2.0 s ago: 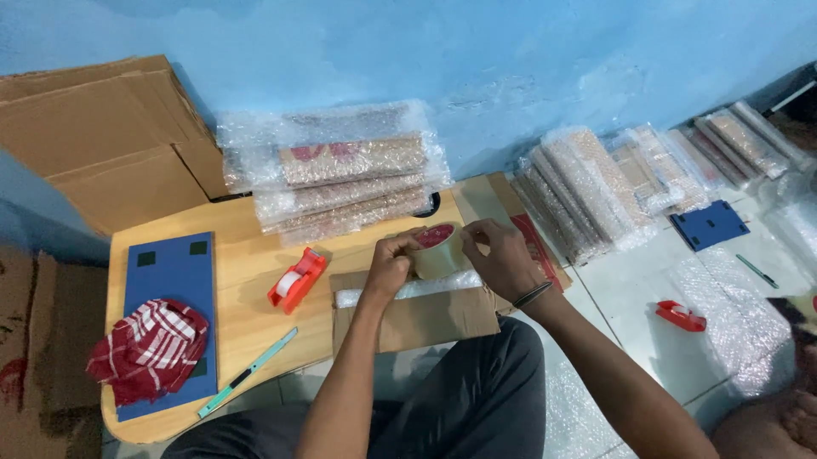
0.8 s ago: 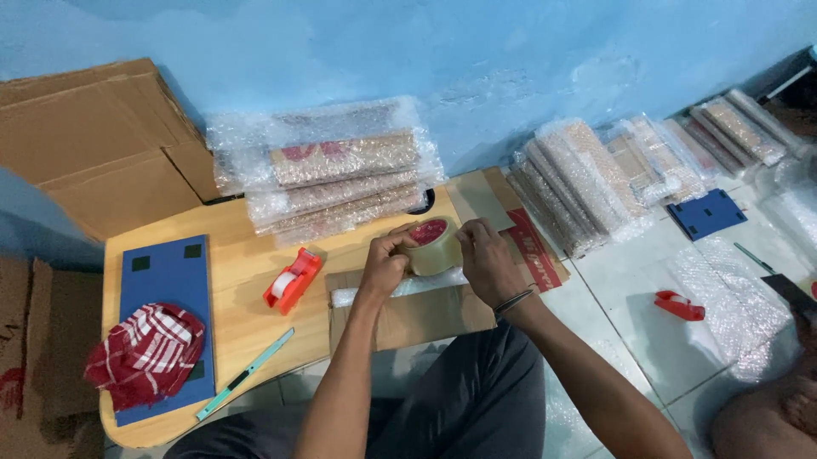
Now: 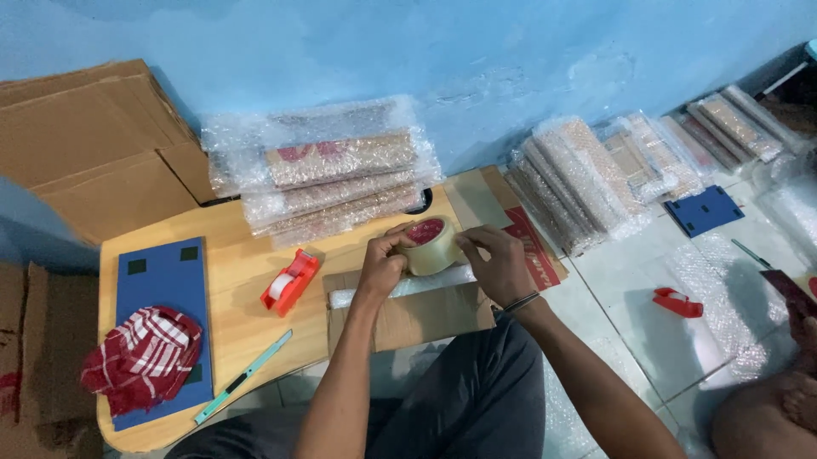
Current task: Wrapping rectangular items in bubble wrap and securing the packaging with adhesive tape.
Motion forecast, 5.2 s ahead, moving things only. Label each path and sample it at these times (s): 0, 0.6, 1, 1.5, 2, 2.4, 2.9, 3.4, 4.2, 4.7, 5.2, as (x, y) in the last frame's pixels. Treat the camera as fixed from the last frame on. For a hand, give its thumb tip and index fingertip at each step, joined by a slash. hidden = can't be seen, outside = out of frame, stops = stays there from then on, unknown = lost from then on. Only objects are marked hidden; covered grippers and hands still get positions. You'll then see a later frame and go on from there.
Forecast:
clear packing tape roll with red core: (429, 246) (429, 247) (428, 247) (428, 244) (428, 254) stops
left hand: (406, 267)/(422, 249) (405, 269)/(421, 252) (405, 268)/(420, 251) (406, 268)/(422, 250) (404, 271)/(410, 261) (438, 269)/(407, 263) (430, 269)/(404, 258) (425, 268)/(400, 257) (421, 262)/(400, 251) (410, 257)/(400, 248) (407, 258)/(405, 255)
right hand: (460, 235)/(457, 234) (469, 236)/(466, 241) (458, 245)/(460, 240) (461, 242)/(462, 242) (466, 248)/(463, 252) (469, 252)/(458, 266) (476, 258)/(467, 267) (467, 267)/(468, 269) (491, 245)/(480, 256) (503, 248)/(495, 257) (491, 260)/(493, 252)

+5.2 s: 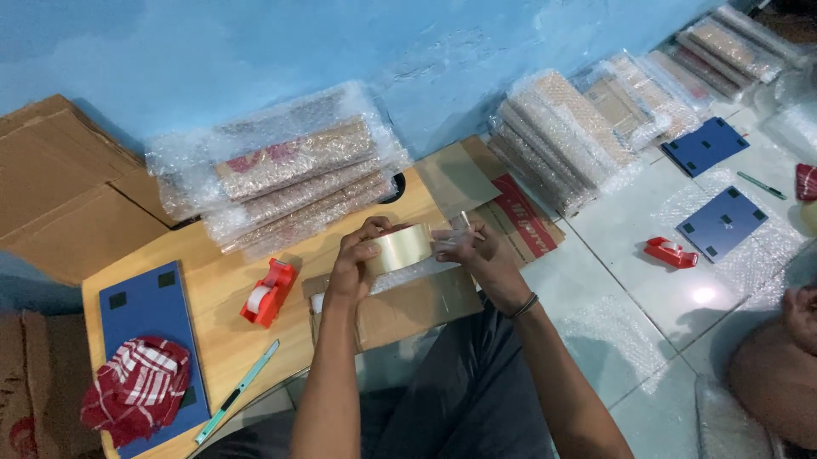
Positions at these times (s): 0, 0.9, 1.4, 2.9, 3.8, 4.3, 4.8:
clear packing tape roll with red core: (398, 247) (406, 250) (410, 254) (392, 255) (404, 245) (427, 247) (431, 250)
left hand: (375, 252)/(375, 248) (384, 239)/(388, 253) (395, 223)/(391, 227) (380, 251)/(373, 225) (408, 256)/(383, 229) (429, 258)/(411, 231) (434, 262)/(426, 235)
right hand: (458, 241)/(465, 230) (442, 245)/(472, 226) (452, 240)/(473, 226) (440, 303)/(455, 228) (431, 294)/(446, 262) (432, 291)/(441, 250) (437, 289)/(439, 249)

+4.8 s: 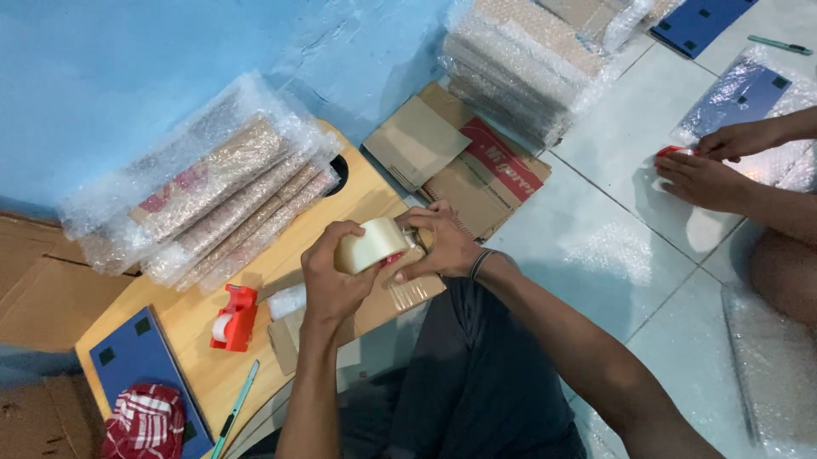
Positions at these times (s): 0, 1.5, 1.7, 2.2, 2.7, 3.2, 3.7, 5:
clear packing tape roll with red core: (373, 247) (372, 239) (372, 240) (368, 239) (340, 255) (341, 260) (323, 283) (383, 230)
left hand: (381, 257)/(361, 234) (380, 251)/(363, 225) (379, 252)/(363, 226) (373, 251)/(363, 231) (342, 264)/(333, 240) (348, 276)/(347, 244) (328, 292)/(331, 264) (381, 233)/(387, 220)
right hand: (397, 282)/(397, 235) (404, 251)/(402, 233) (402, 248)/(409, 239) (403, 246)/(395, 226) (407, 250)/(393, 228) (403, 257)/(388, 229) (409, 258)/(395, 231) (407, 272)/(428, 247)

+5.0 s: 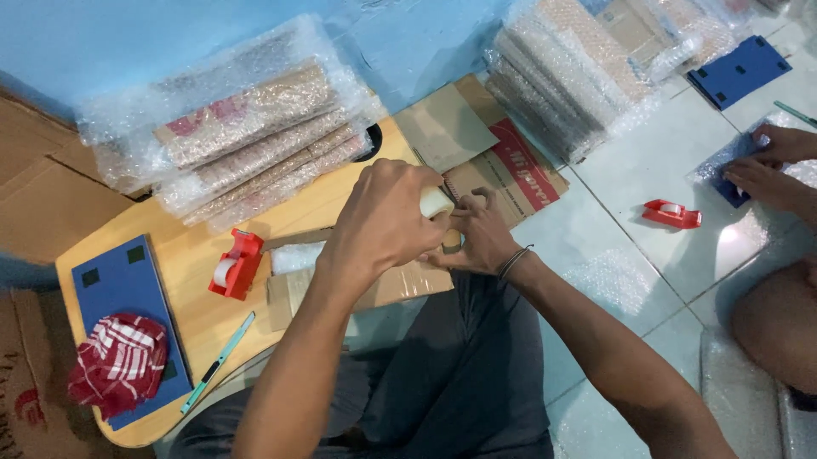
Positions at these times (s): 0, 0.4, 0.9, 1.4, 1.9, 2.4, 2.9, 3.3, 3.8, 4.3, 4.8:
clear packing tape roll with red core: (431, 205) (415, 192) (405, 216) (387, 223) (378, 223) (376, 229) (375, 232) (365, 232) (359, 234) (359, 242) (362, 245)
left hand: (431, 208)/(436, 197) (421, 202)/(431, 174) (416, 229)/(421, 196) (399, 239)/(401, 207) (389, 238)/(395, 209) (384, 243)/(393, 214) (383, 248)/(392, 217) (373, 249)/(382, 216) (345, 301)/(338, 225) (347, 284)/(335, 226) (345, 284)/(335, 225)
right hand: (426, 255)/(450, 235) (424, 259)/(438, 229) (425, 259)/(438, 228) (422, 258)/(418, 207) (423, 253)/(419, 205) (423, 252)/(420, 204) (426, 243)/(422, 205) (430, 243)/(433, 224) (428, 244)/(429, 217) (402, 277)/(407, 208) (407, 268)/(400, 191)

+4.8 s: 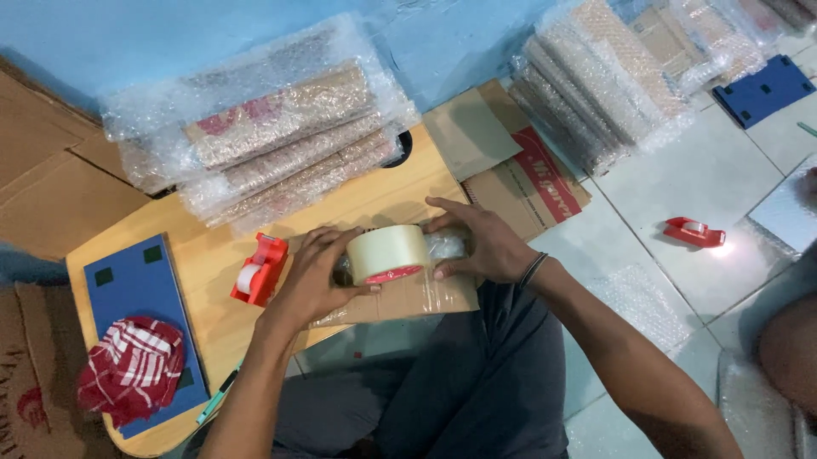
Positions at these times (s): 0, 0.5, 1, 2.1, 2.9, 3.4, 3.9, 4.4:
clear packing tape roll with red core: (388, 255) (386, 253) (385, 249) (381, 247) (362, 262) (359, 263) (351, 259) (304, 266)
left hand: (370, 295)/(360, 233) (376, 287)/(356, 235) (367, 283)/(357, 240) (360, 275)/(348, 254) (352, 283)/(340, 256) (354, 287)/(341, 257) (334, 291)/(329, 255) (323, 295)/(304, 261)
right hand: (435, 281)/(429, 201) (434, 275)/(437, 210) (435, 264)/(425, 241) (436, 247)/(430, 226) (406, 303)/(433, 244) (402, 290)/(399, 221) (408, 268)/(398, 222) (404, 271)/(392, 227)

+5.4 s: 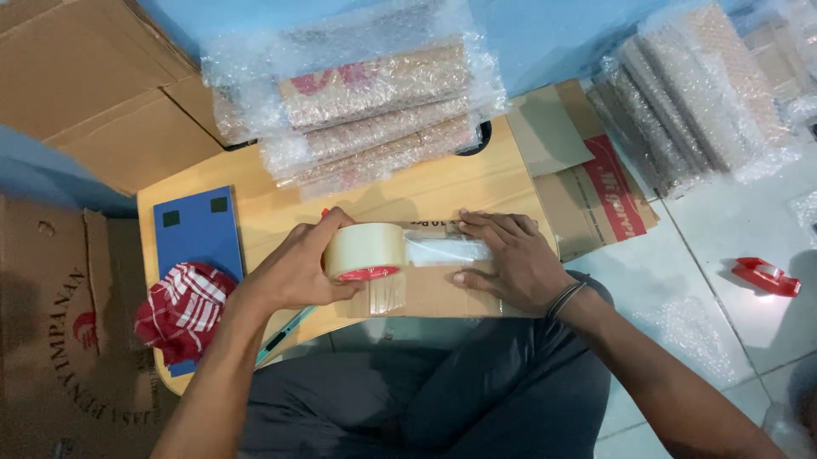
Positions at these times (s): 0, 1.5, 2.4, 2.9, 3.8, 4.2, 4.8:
clear packing tape roll with red core: (364, 252) (372, 248) (381, 246) (386, 242) (343, 247) stops
left hand: (356, 289)/(350, 236) (357, 280)/(349, 236) (400, 244)/(368, 253) (405, 241)/(368, 250) (371, 241)/(336, 253) (374, 240)/(336, 252) (369, 229)/(337, 246)
right hand: (455, 278)/(463, 230) (442, 254)/(440, 212) (441, 255)/(446, 215) (440, 255)/(447, 213) (434, 257)/(442, 207) (395, 252)/(395, 203) (393, 239)/(386, 217)

